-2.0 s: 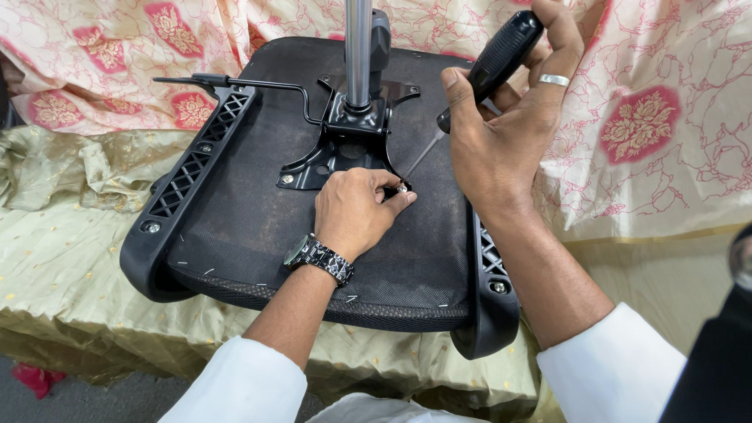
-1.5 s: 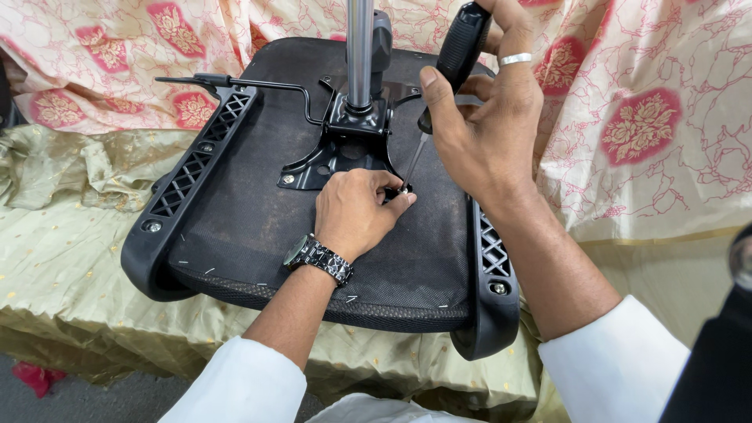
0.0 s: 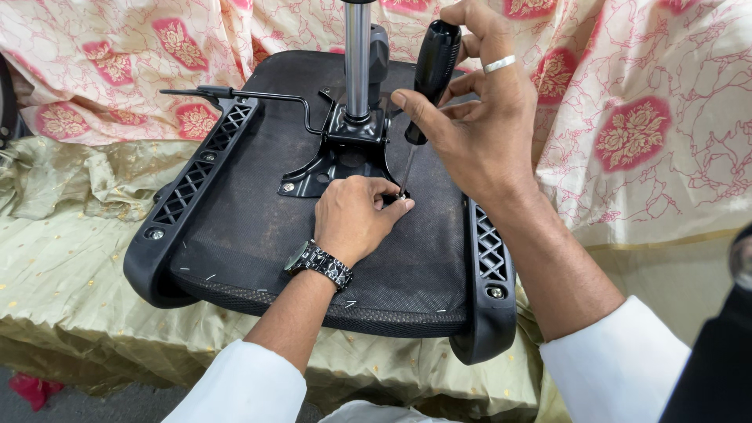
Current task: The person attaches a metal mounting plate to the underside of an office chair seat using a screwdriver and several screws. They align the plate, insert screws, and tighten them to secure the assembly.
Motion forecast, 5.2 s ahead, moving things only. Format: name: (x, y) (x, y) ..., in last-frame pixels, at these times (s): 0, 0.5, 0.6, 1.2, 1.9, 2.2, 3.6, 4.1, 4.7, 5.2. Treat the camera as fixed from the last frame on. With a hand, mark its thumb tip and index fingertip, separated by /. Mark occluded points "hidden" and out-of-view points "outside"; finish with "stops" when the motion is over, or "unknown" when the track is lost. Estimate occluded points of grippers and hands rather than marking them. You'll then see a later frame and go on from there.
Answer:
right hand: (402, 93)/(445, 16) (402, 90)/(443, 16) (412, 85)/(445, 16) (408, 89)/(439, 19) (410, 86)/(447, 14) (411, 88)/(447, 18) (401, 95)/(438, 20) (404, 105)/(444, 21) (410, 111)/(449, 17) (423, 114)/(462, 9)

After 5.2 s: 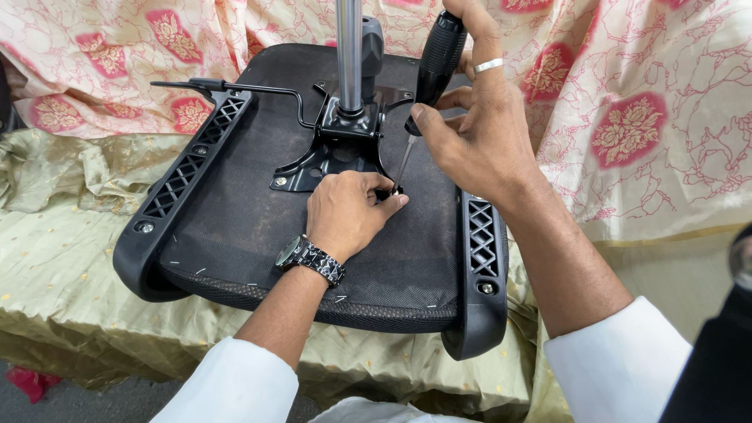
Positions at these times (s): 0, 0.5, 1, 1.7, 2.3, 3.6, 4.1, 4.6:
large black-handled screwdriver: (430, 85) (425, 85) (426, 86) (420, 87) (419, 87) (418, 90) (411, 90) (401, 87)
right hand: (418, 108)/(457, 0) (422, 97)/(451, 9) (418, 94)/(452, 14) (402, 94)/(437, 17) (408, 91)/(436, 15) (405, 96)/(437, 11) (401, 98)/(426, 3) (399, 96)/(424, 19)

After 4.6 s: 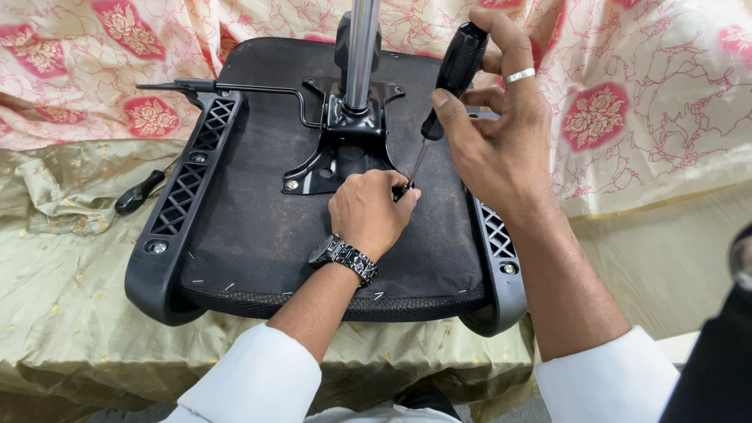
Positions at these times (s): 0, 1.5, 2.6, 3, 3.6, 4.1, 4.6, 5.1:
right hand: (440, 99)/(482, 29) (432, 93)/(475, 16) (444, 99)/(489, 29) (439, 102)/(486, 28) (437, 108)/(481, 30) (445, 106)/(480, 25) (447, 105)/(486, 25) (455, 103)/(498, 32)

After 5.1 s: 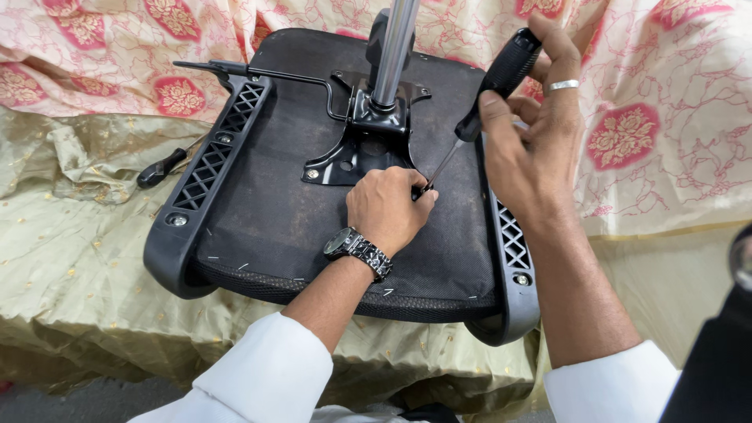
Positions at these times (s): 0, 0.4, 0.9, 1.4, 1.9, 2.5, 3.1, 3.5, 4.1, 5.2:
right hand: (487, 101)/(540, 32) (484, 101)/(539, 36) (487, 98)/(537, 36) (484, 96)/(526, 35) (481, 100)/(529, 33) (485, 101)/(536, 39) (471, 107)/(518, 45) (469, 102)/(517, 38) (465, 100)/(516, 37) (477, 99)/(522, 35)

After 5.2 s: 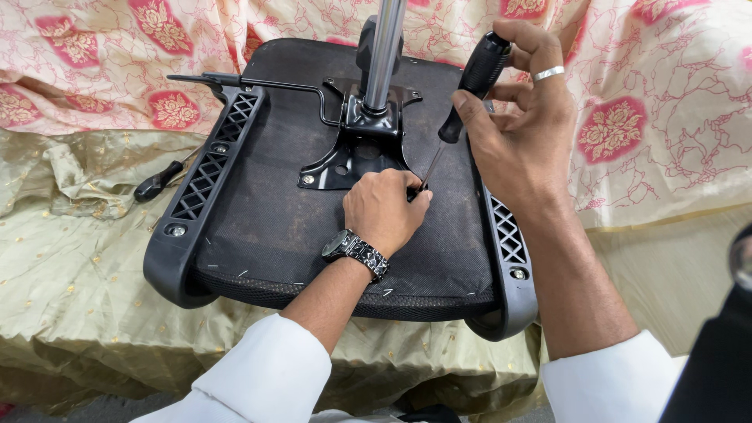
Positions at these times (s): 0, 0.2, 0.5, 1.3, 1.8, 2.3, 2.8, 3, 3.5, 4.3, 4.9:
right hand: (463, 96)/(503, 33) (465, 99)/(506, 36) (460, 95)/(511, 36) (455, 86)/(498, 33) (467, 84)/(503, 39) (464, 77)/(496, 41) (461, 82)/(502, 45) (475, 90)/(508, 50) (470, 90)/(514, 55) (460, 93)/(501, 43) (463, 90)/(499, 40)

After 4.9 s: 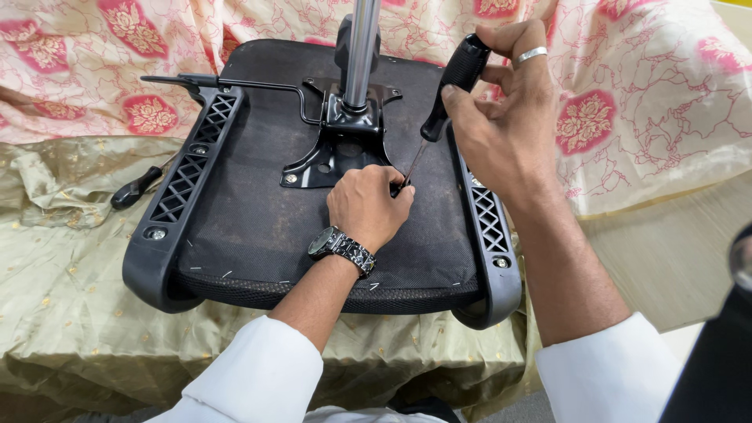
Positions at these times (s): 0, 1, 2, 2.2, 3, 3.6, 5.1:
right hand: (448, 87)/(480, 39) (438, 88)/(479, 46) (442, 86)/(477, 39) (442, 89)/(481, 48) (447, 85)/(487, 42) (443, 86)/(480, 44) (438, 91)/(481, 57)

